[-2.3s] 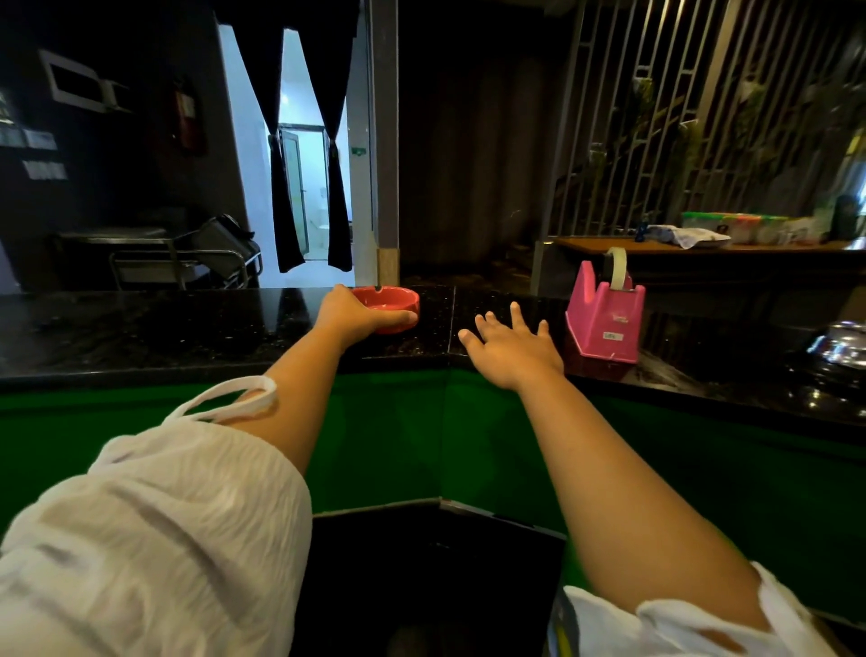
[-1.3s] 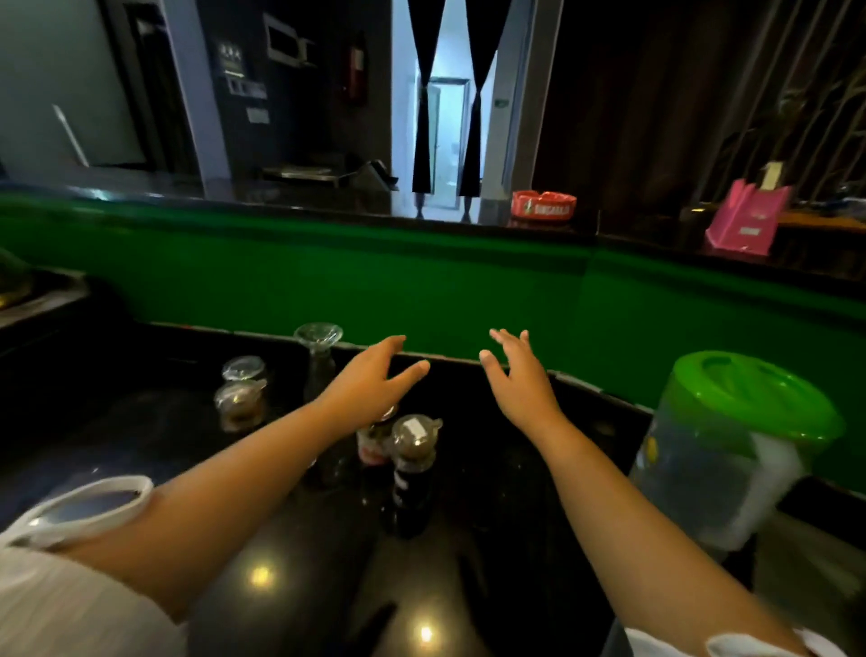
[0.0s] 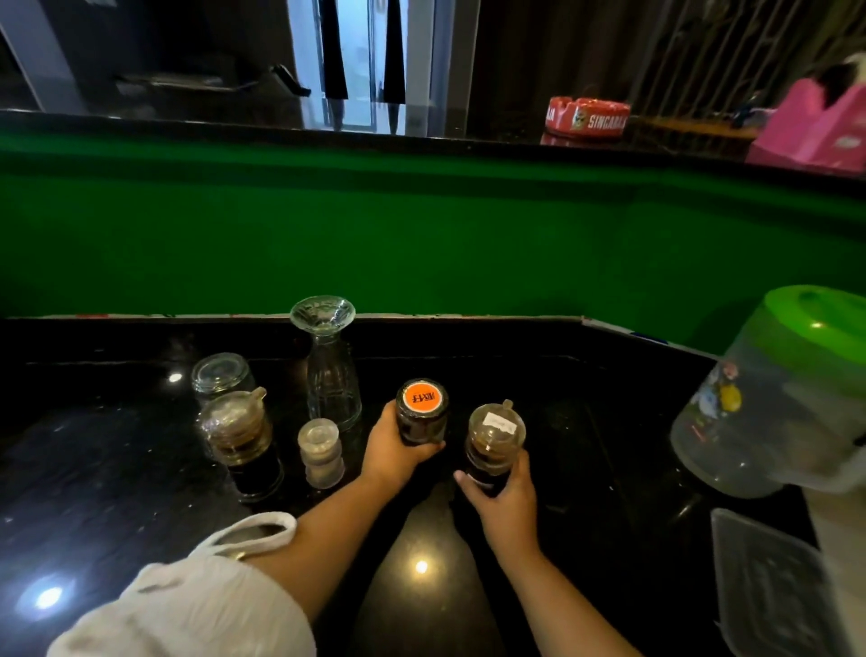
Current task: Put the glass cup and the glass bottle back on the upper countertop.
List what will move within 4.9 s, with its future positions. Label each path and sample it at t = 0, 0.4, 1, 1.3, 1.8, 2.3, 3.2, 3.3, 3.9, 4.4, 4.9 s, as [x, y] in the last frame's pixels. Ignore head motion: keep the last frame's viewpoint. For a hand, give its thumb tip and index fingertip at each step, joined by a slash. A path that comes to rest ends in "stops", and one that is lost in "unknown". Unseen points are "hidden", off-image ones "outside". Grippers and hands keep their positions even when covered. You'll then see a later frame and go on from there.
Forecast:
jam jar with orange lid sticker: [422, 413] [391, 409] [85, 252] outside [78, 32] [105, 40] [97, 36] stops
dark sauce dispenser with white label: [492, 447] [509, 418] [264, 224] [135, 55] [170, 17] [177, 32] stops
dark sauce dispenser without label: [244, 444] [244, 444] [244, 444] [244, 444] [244, 444] [244, 444] [244, 444] [244, 444] [244, 442] [215, 426] [174, 76]
left hand: [441, 449]/[411, 403] [421, 447]/[385, 389] [117, 278]/[69, 226] outside [97, 30]/[68, 13] [126, 41]/[102, 28] [104, 231]/[94, 202] [110, 295]/[112, 265] [105, 491]/[114, 462] [43, 443]/[53, 412] [51, 127]/[50, 88]
right hand: [455, 480]/[488, 443] [473, 452]/[501, 409] [224, 273]/[258, 222] [93, 96]/[152, 61] [140, 39]/[188, 16] [162, 74]/[202, 39] [205, 218]/[207, 208] [224, 268]/[217, 258] [200, 469]/[280, 412] [181, 446]/[219, 415] [131, 72]/[183, 47]

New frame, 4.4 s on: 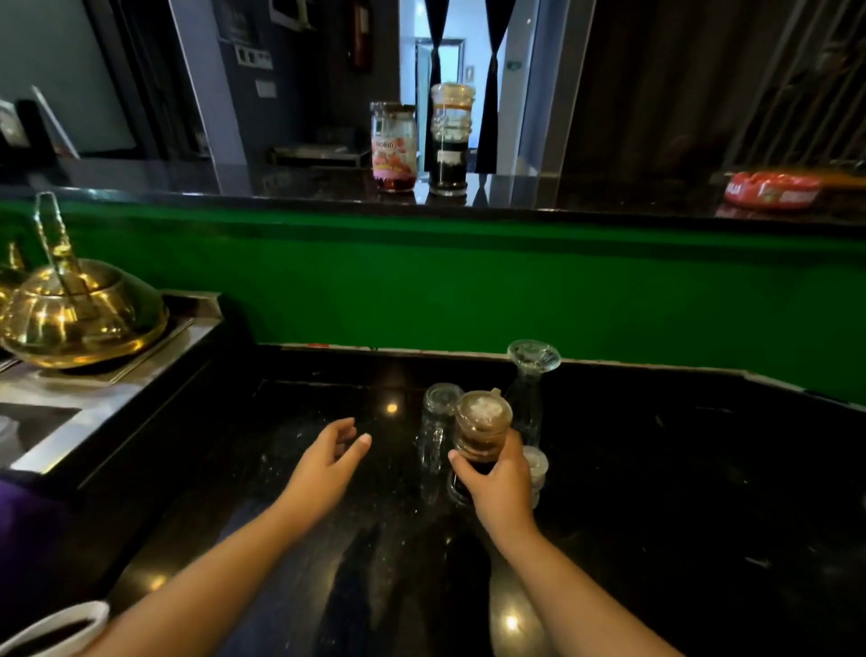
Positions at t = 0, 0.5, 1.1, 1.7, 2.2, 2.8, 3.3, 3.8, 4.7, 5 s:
dark sauce dispenser without label: [479, 440] [517, 186] [498, 141] stops
small white shaker: [536, 473] [536, 473] [536, 473] [536, 473] [536, 473] [526, 475] [550, 424] [570, 154] [535, 162] [535, 162]
left hand: [367, 440]/[357, 417] [413, 217]/[401, 189] [437, 204]/[428, 173] [439, 206]/[429, 177] [443, 246]/[424, 210] [494, 440]/[481, 399] [500, 431]/[488, 390] [499, 212]/[488, 183] [493, 243]/[479, 203] [466, 355]/[431, 323]
right hand: [451, 454]/[479, 432] [489, 183]/[516, 163] [477, 138]/[494, 123] [476, 164]/[501, 146] [501, 200]/[520, 184] [508, 485]/[540, 448] [535, 434]/[555, 404] [559, 151]/[584, 136] [534, 179]/[568, 162] [568, 299]/[588, 281]

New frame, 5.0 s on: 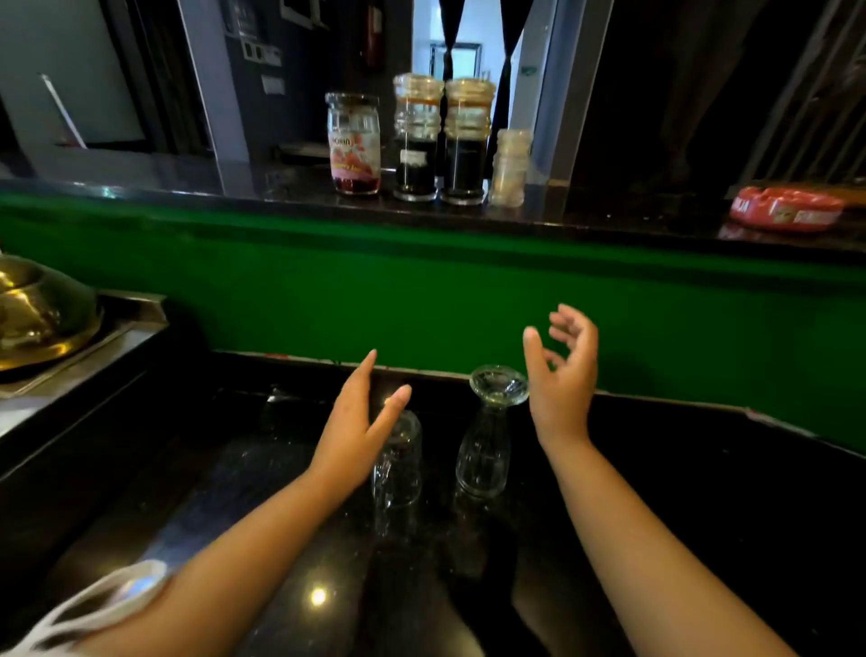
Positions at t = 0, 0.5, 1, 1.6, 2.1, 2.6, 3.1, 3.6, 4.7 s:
clear glass mug: [398, 458] [398, 458] [400, 455] [342, 488] [163, 505] [63, 504] [124, 466] [151, 379] [173, 111]
clear glass carafe bottle: [489, 435] [487, 434] [486, 434] [459, 451] [328, 457] [261, 465] [317, 435] [326, 368] [277, 98]
left hand: [407, 391]/[375, 348] [392, 480]/[386, 484] [390, 466]/[407, 478] [317, 471]/[328, 495] [128, 469]/[138, 502] [39, 465]/[32, 502] [108, 438]/[91, 467] [114, 343]/[127, 371] [148, 79]/[159, 92]
right hand: [531, 330]/[556, 309] [454, 453]/[503, 413] [454, 464]/[496, 435] [426, 490]/[463, 451] [273, 517]/[333, 452] [191, 522]/[255, 464] [254, 491]/[310, 434] [262, 417]/[332, 360] [230, 112]/[290, 97]

